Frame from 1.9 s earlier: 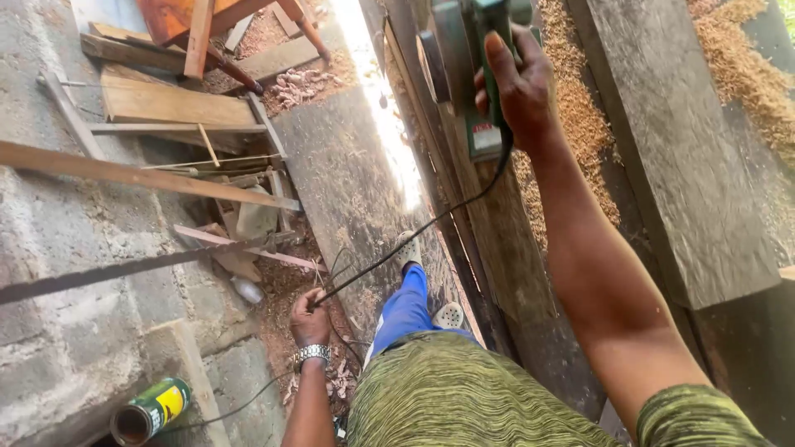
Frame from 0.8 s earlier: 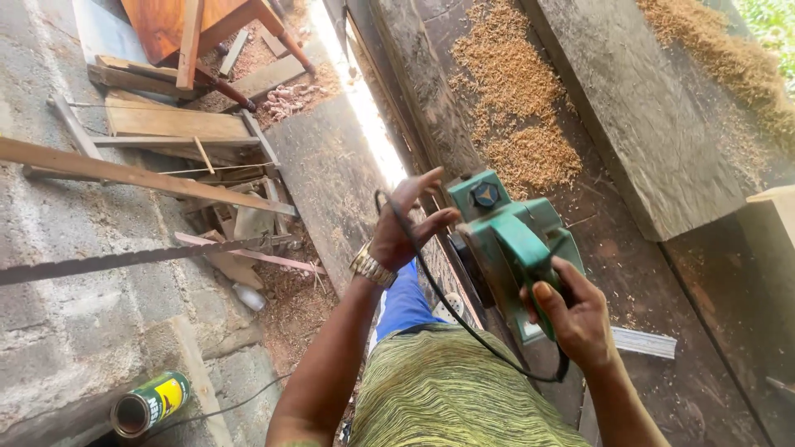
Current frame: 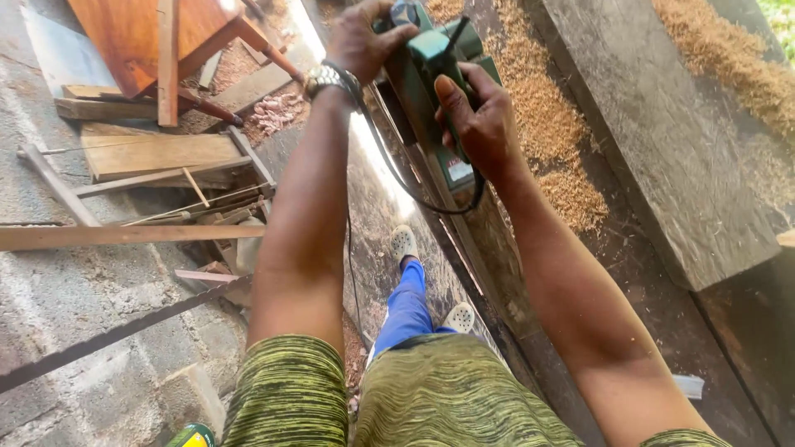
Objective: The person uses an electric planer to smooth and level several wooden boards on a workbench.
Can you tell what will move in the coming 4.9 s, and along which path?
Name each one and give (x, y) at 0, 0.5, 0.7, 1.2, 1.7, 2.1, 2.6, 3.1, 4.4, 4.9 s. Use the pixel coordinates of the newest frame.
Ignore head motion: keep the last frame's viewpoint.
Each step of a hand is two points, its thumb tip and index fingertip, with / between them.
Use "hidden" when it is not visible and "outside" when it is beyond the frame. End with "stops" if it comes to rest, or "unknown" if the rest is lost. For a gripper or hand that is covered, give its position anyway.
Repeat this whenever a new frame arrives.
green electric planer: (441, 87) (493, 178) (533, 270) (571, 358) (541, 294) (510, 223) (447, 134) (389, 42) outside (382, 45)
black power cord: (400, 180) (433, 254) (468, 327) (512, 376) (486, 318) (440, 299) (411, 290) (394, 234) (369, 169) (401, 242)
left hand: (412, 28)/(399, 9) (464, 121)/(447, 102) (503, 218)/(487, 195) (537, 319)/(549, 284) (500, 251)/(522, 215) (454, 198)/(446, 138) (353, 264)/(360, 254) (309, 277)/(351, 273) (342, 307)/(347, 315) (343, 320)/(348, 321)
right hand: (444, 84)/(440, 82) (476, 220)/(499, 173) (521, 319)/(542, 274) (566, 413)/(585, 387) (531, 343)/(552, 319) (504, 265)/(524, 231) (441, 166)/(456, 129) (385, 67)/(395, 33) outside (384, 44)/(382, 25)

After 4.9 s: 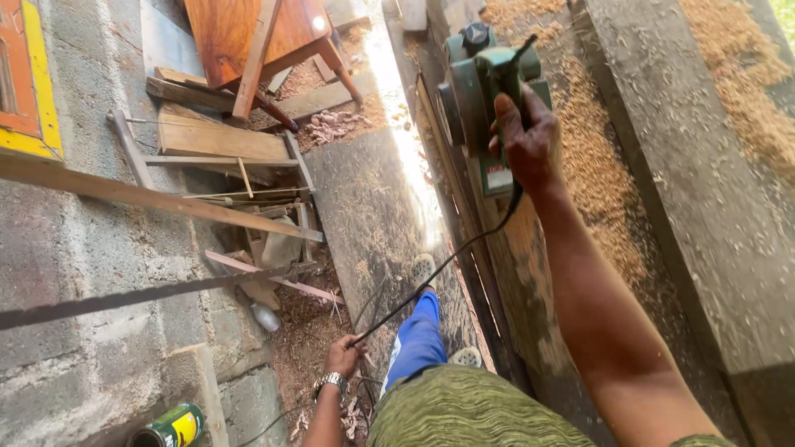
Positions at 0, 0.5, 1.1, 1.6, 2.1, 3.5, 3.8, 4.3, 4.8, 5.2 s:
green electric planer: (493, 99) (555, 315) (577, 374) (556, 281) (518, 183) outside outside (453, 40) (525, 178) (576, 336)
black power cord: (435, 276) (423, 335) (431, 383) (454, 357) (438, 366) (421, 217) (415, 206) (434, 233) (446, 317) (432, 369)
left hand: (362, 339)/(367, 342) (380, 347)/(381, 350) (380, 362)/(377, 363) (370, 355)/(369, 357) (367, 364)/(367, 366) (373, 342)/(373, 342) (371, 338)/(373, 338) (366, 337)/(369, 342) (374, 355)/(375, 352) (380, 368)/(385, 362)
right hand: (500, 100)/(495, 81) (565, 346)/(569, 312) (598, 434)/(602, 390) (571, 318)/(574, 283) (527, 203)/(530, 180) outside outside (459, 22)/(454, 18) (535, 190)/(532, 169) (591, 381)/(593, 342)

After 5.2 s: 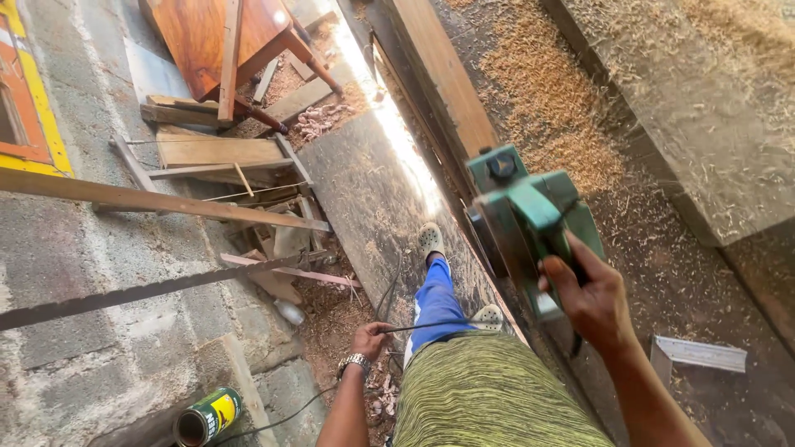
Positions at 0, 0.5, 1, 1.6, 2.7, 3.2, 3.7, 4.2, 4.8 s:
green electric planer: (532, 226) (572, 300) (532, 236) (479, 151) (392, 31) outside outside outside (424, 65)
black power cord: (441, 324) (445, 335) (459, 333) (447, 326) (436, 249) (410, 206) (395, 179) (404, 200) (437, 261)
left hand: (390, 333)/(394, 326) (393, 330)/(396, 322) (381, 340)/(387, 331) (379, 342)/(383, 332) (382, 345)/(382, 340) (371, 327)/(374, 329) (372, 312)/(374, 310) (367, 310)/(370, 315) (370, 335)/(371, 332)
right hand: (551, 261)/(551, 229) (598, 360)/(602, 319) (548, 275)/(552, 237) (482, 171)/(493, 150) (384, 42)/(402, 35) outside outside outside (428, 67)/(430, 52)

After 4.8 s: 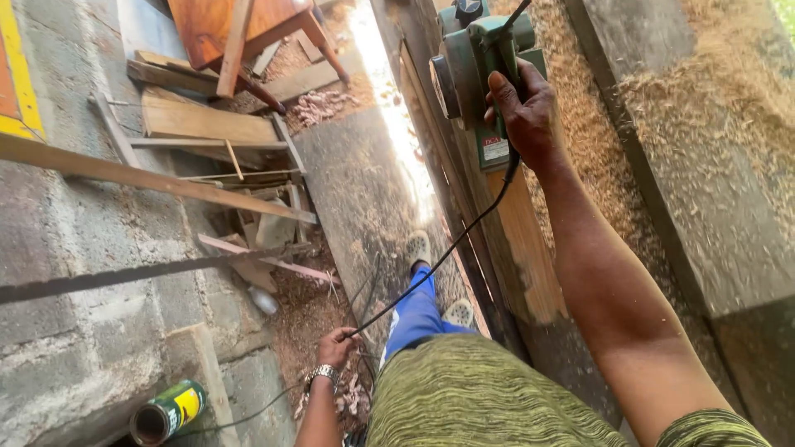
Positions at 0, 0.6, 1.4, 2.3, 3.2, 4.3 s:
green electric planer: (484, 75) (566, 262) (586, 343) (523, 150) (534, 156) (591, 395)
black power cord: (437, 267) (413, 362) (427, 358) (438, 362) (451, 314) (414, 371)
left hand: (359, 332)/(360, 329) (366, 362)/(371, 351) (371, 349)/(376, 340) (369, 360)/(374, 349) (374, 363)/(375, 355) (380, 359)/(383, 352)
right hand: (491, 78)/(491, 61) (571, 306)/(576, 271) (595, 415)/(609, 369) (521, 176)/(524, 146) (537, 168)/(533, 148) outside/(616, 431)

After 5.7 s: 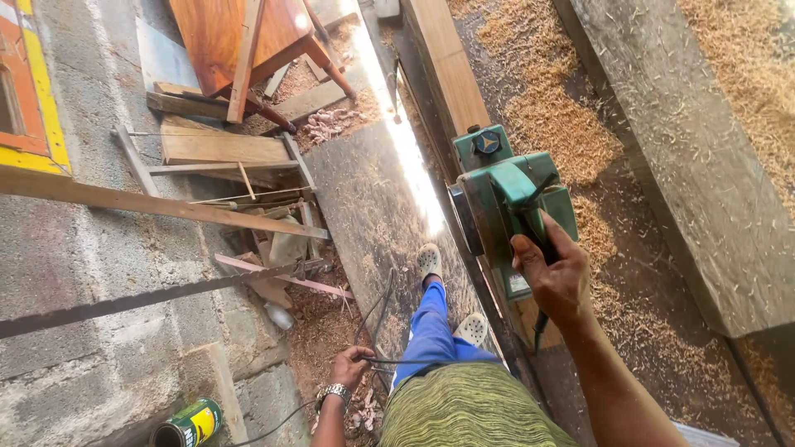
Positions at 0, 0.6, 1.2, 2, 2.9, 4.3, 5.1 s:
green electric planer: (509, 201) (475, 125) (438, 63) (398, 5) outside (624, 331) (614, 324)
long narrow wooden board: (450, 68) (450, 68) (450, 68) (450, 68) (450, 68) (483, 174) (479, 59)
black power cord: (429, 361) (456, 327) (439, 289) (419, 243) (402, 225) (398, 306) (398, 306)
left hand: (371, 360)/(374, 353) (367, 359)/(372, 351) (374, 354)/(373, 350) (375, 343)/(375, 342) (365, 331)/(368, 325) (555, 334)/(490, 284) (623, 255)/(440, 136)
right hand: (516, 239)/(524, 210) (473, 154)/(483, 129) (426, 80)/(441, 75) (390, 23)/(408, 7) outside (607, 348)/(630, 336) (597, 340)/(618, 328)

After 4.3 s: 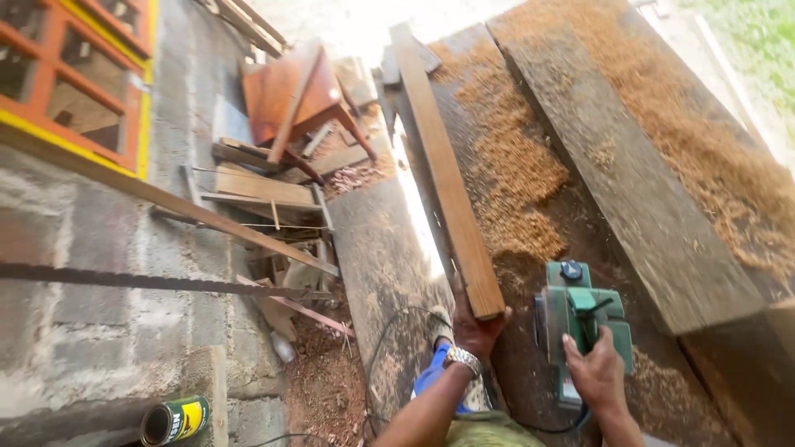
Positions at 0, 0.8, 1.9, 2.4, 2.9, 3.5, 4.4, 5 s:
green electric planer: (581, 323) (574, 319) (578, 319) (574, 331) (520, 341) (506, 326) (468, 239) (518, 326)
long narrow wooden board: (445, 174) (428, 88) (443, 149) (447, 196) (453, 190) (453, 195) (439, 161) (462, 193)
left hand: (509, 312)/(455, 270) (484, 156)/(376, 92) (503, 263)/(422, 204) (501, 300)/(444, 253) (455, 265)/(493, 271) (453, 270)/(492, 276) (489, 321)/(480, 294) (458, 265)/(496, 274)
right hand: (565, 337)/(589, 331) (558, 333)/(581, 327) (567, 332)/(579, 329) (571, 373)/(587, 365) (519, 383)/(532, 365) (506, 369)/(522, 355) (465, 264)/(482, 256) (528, 372)/(532, 375)

